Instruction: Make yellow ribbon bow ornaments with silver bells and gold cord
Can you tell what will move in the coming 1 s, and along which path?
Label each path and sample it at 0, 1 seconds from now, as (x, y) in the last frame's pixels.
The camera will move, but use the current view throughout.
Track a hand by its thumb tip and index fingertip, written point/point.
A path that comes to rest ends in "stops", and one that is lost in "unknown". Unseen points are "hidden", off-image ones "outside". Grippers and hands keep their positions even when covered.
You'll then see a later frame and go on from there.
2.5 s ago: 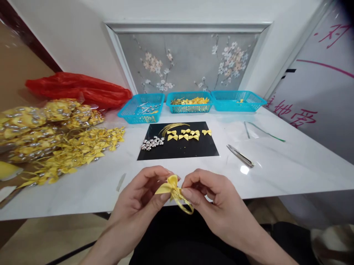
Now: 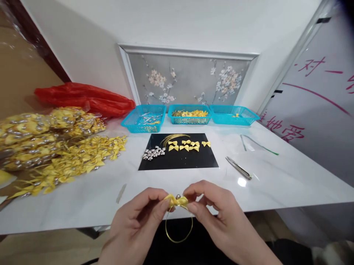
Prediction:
yellow bow ornament with silver bell and gold loop: (177, 202) (110, 199)
left hand: (172, 199)/(173, 206) (102, 201)/(110, 202)
right hand: (189, 202)/(183, 203) (136, 187)/(135, 184)

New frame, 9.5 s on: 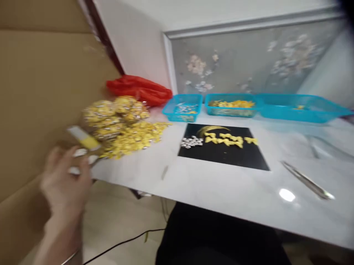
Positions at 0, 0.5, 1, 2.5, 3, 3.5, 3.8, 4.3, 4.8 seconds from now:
thin gold cord: hidden hidden hidden (215, 192) (215, 192) (217, 193) (211, 183) (212, 183) (215, 181)

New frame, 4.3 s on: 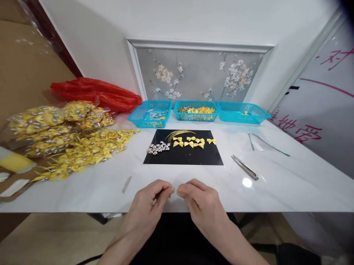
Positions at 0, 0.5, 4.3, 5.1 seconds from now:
yellow ribbon bow: (211, 141) (211, 141) (247, 145) (176, 195)
thin gold cord: (175, 192) (176, 190) (270, 202) (194, 200)
left hand: (174, 189)/(173, 197) (171, 186)/(172, 192) (241, 143)/(237, 145) (176, 200)/(176, 186)
right hand: (188, 191)/(175, 198) (189, 191)/(179, 200) (283, 185)/(267, 191) (204, 202)/(192, 201)

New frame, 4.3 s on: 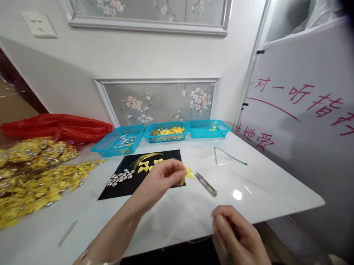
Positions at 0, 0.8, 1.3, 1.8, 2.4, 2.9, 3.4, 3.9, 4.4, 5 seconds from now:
yellow ribbon bow: (188, 174) (120, 246) (129, 239) (128, 239) (124, 252) (128, 244) (134, 238) (133, 239) (124, 260) outside
thin gold cord: (205, 237) (113, 255) (125, 241) (128, 241) (139, 244) (131, 246) (128, 241) (130, 241) (136, 244) (136, 245)
left hand: (188, 170)/(186, 172) (118, 253)/(117, 235) (119, 255)/(117, 240) (123, 244)/(122, 235) (115, 252)/(121, 244) (125, 249)/(125, 238) (123, 254)/(125, 238) (127, 250)/(128, 235) (122, 256)/(125, 255) outside/(128, 262)
right hand: (213, 214)/(207, 222) (125, 255)/(108, 257) (135, 253)/(117, 257) (136, 254)/(119, 261) (147, 255)/(133, 264) (141, 257)/outside (135, 253)/(121, 259) (140, 252)/outside (142, 254)/outside (143, 261)/outside

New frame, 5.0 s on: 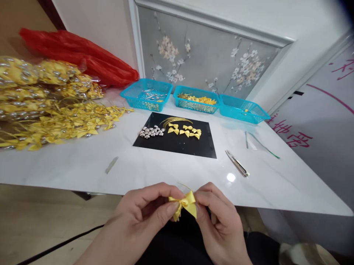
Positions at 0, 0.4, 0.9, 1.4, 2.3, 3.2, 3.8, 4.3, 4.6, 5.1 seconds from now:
yellow ribbon bow: (183, 204) (183, 206) (183, 205) (177, 195) (180, 197) (177, 195) (178, 195) (176, 191) (177, 192) (180, 200)
left hand: (179, 203)/(180, 199) (182, 203)/(183, 202) (182, 202)/(183, 201) (179, 197)/(176, 190) (180, 196)/(181, 198) (179, 196)/(176, 189) (180, 196)/(178, 191) (174, 198)/(175, 188) (174, 198)/(175, 188) (182, 197)/(181, 200)

